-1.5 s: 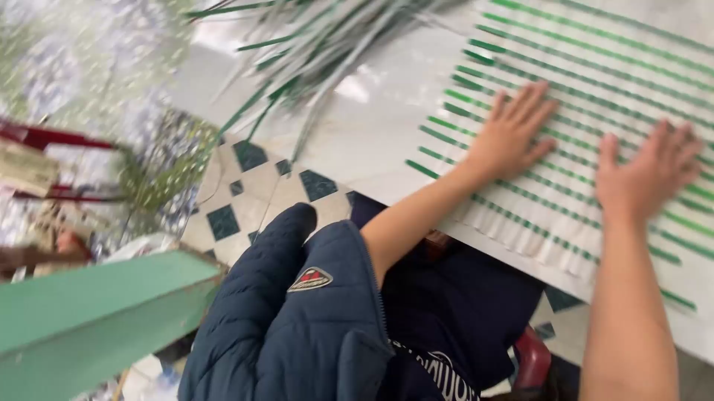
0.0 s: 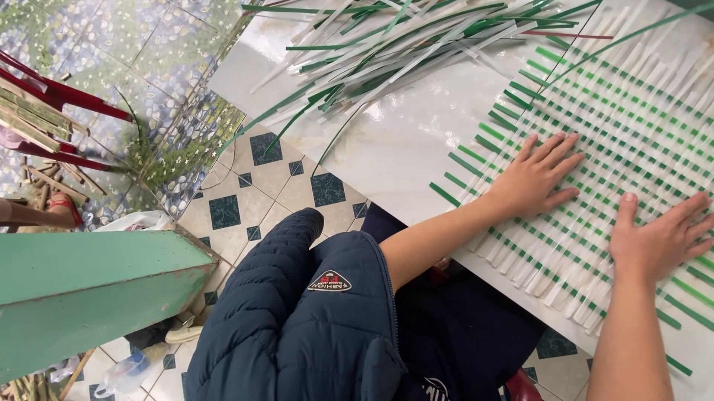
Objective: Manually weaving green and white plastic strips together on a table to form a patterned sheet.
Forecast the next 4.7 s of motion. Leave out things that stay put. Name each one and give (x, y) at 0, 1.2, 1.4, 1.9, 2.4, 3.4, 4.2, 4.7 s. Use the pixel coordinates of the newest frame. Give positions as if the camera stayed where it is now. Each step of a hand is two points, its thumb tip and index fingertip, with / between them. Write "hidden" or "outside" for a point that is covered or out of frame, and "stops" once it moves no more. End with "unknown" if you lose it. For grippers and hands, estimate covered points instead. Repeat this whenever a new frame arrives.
pile of green and white strips: (385, 50) (390, 59) (389, 62) (365, 53) (369, 48) (388, 37) (361, 49) (375, 52)
left hand: (579, 194)/(585, 153) (426, 79)/(400, 38) (422, 86)/(400, 41) (394, 64)/(392, 42) (405, 61)/(399, 32) (393, 57)/(394, 32) (392, 58)/(396, 39) (399, 69)/(400, 63)
right hand: (634, 195)/(708, 196) (636, 193)/(696, 190) (635, 194)/(695, 191) (637, 190)/(698, 189) (639, 194)/(699, 192) (710, 203)/outside (587, 163)/(628, 151) (515, 160)/(561, 148)

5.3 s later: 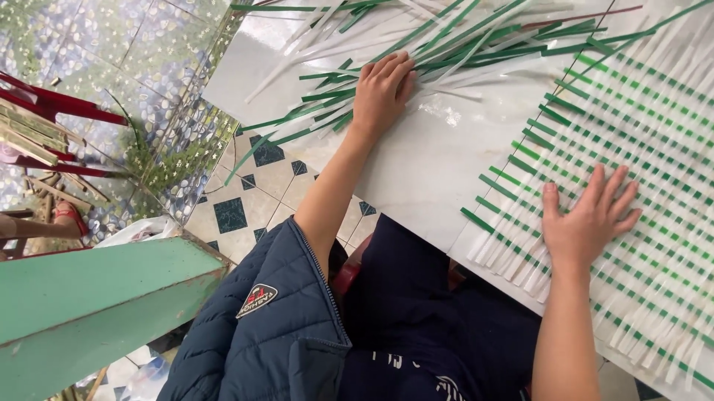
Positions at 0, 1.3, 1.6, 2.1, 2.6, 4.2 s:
white plastic strip: hidden hidden hidden outside (544, 15) (615, 318)
pile of green and white strips: (413, 61) (440, 38) (444, 37) (431, 48) stops
left hand: (414, 73)/(414, 63) outside outside outside (488, 127)/(498, 116) (596, 348)/(570, 331)
right hand: (551, 183)/(601, 166) (544, 174)/(591, 161) (546, 176)/(594, 161) (551, 184)/(599, 166) (585, 185)/(606, 172) (572, 303)/(599, 310)

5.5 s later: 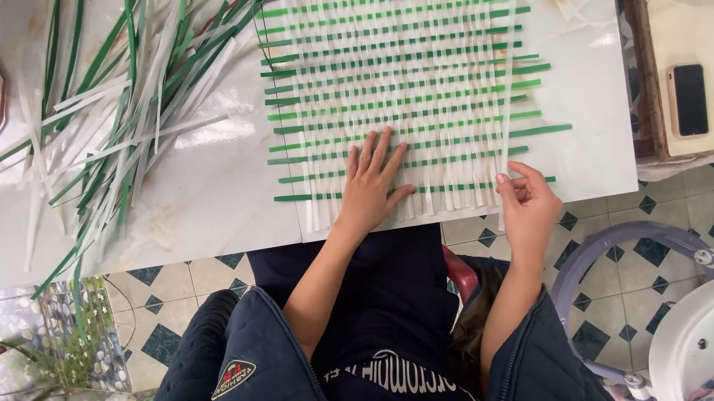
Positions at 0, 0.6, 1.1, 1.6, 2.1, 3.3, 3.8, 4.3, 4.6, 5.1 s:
white plastic strip: (508, 106) (503, 100) (499, 114) (503, 119) (547, 143) (424, 126) (429, 124) (429, 120) (429, 121) (431, 128)
left hand: (414, 187)/(405, 144) (410, 188)/(402, 144) (411, 188)/(403, 145) (412, 188)/(403, 145) (408, 186)/(402, 152) (390, 187)/(397, 155) (390, 185)/(397, 156) (392, 182)/(398, 158) (389, 176)/(397, 155) (388, 170)/(399, 154)
right hand: (500, 177)/(509, 166) (508, 161)/(511, 150) (510, 164)/(516, 152) (513, 164)/(521, 149) (536, 176)/(527, 179) (468, 180)/(474, 180) (467, 178)/(475, 184) (468, 177)/(476, 178) (477, 183)/(489, 168) (468, 185)/(492, 164)

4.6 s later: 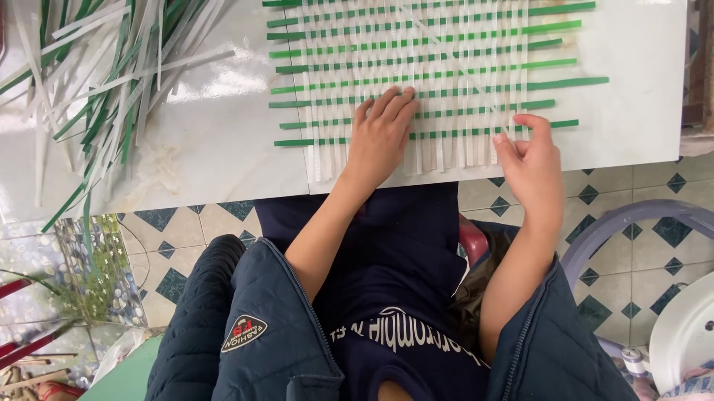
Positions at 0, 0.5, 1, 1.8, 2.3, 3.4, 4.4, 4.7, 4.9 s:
white plastic strip: (455, 65) (456, 73) (445, 77) (387, 80) (370, 62) (477, 140) (633, 242) (649, 151) (630, 157)
left hand: (405, 127)/(415, 104) (405, 121)/(418, 103) (403, 112)/(423, 88) (407, 117)/(419, 103) (406, 116)/(416, 96) (498, 175)/(504, 161) (512, 130)/(513, 110) (538, 132)/(523, 81) (533, 134)/(519, 83)
right hand: (501, 138)/(516, 123) (491, 140)/(521, 119) (469, 142)/(501, 112) (426, 154)/(464, 119) (439, 144)/(459, 115) (521, 145)/(506, 144) (588, 158)/(581, 161) (636, 153)/(594, 172) (635, 151)/(597, 165)

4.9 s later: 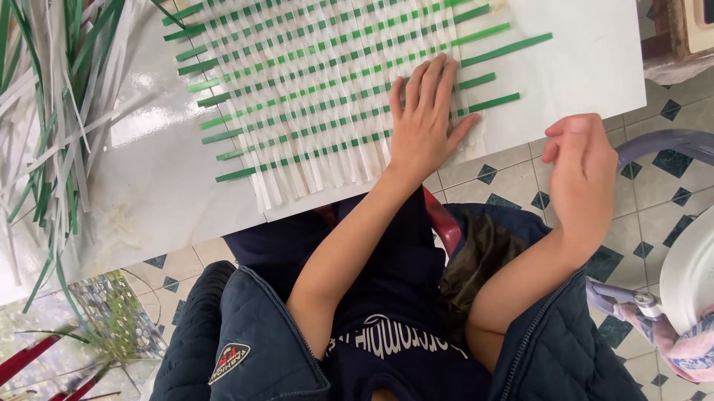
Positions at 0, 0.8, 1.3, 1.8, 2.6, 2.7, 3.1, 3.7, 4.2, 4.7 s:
white plastic strip: (580, 125) (579, 196) (564, 202) (532, 126) (492, 141) (490, 138) (488, 159) (493, 173) (485, 161) (484, 159)
left hand: (481, 112)/(453, 62) (478, 109)/(458, 64) (477, 108)/(461, 83) (480, 108)/(464, 82) (477, 108)/(463, 83) (477, 108)/(462, 83) (476, 109)/(462, 82) (469, 75)/(457, 43) (459, 66)/(453, 51) (462, 66)/(450, 54)
right hand: (582, 119)/(549, 136) (532, 140)/(529, 152) (513, 127)/(506, 125) (534, 117)/(527, 115) (485, 123)/(484, 119) (483, 124)/(487, 121) (487, 136)/(482, 142) (489, 142)/(484, 143) (490, 137)/(482, 136) (489, 144)/(481, 141)

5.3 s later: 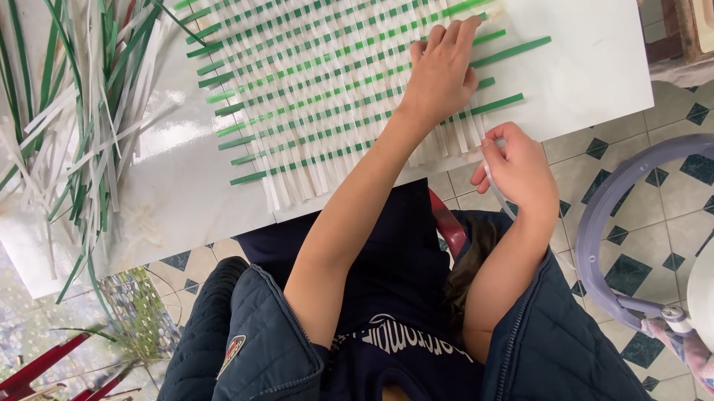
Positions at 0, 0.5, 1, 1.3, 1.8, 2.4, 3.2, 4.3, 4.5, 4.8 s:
white plastic strip: (485, 154) (479, 133) (485, 133) (482, 132) (475, 129) (475, 124) (474, 112) (473, 105) stops
left hand: (462, 71)/(477, 29) (466, 71)/(477, 23) (441, 65)/(467, 29) (477, 81)/(473, 31) (442, 38)/outside (448, 31)/(449, 22) (448, 38)/(461, 12) (458, 35)/(457, 2) (461, 33)/outside (469, 35)/(457, 12)
right hand: (489, 142)/(483, 145) (485, 130)/(480, 132) (495, 142)/(487, 154) (487, 139)/(481, 151) (486, 142)/(477, 151) (485, 139)/(479, 151) (483, 129)/(475, 137) stops

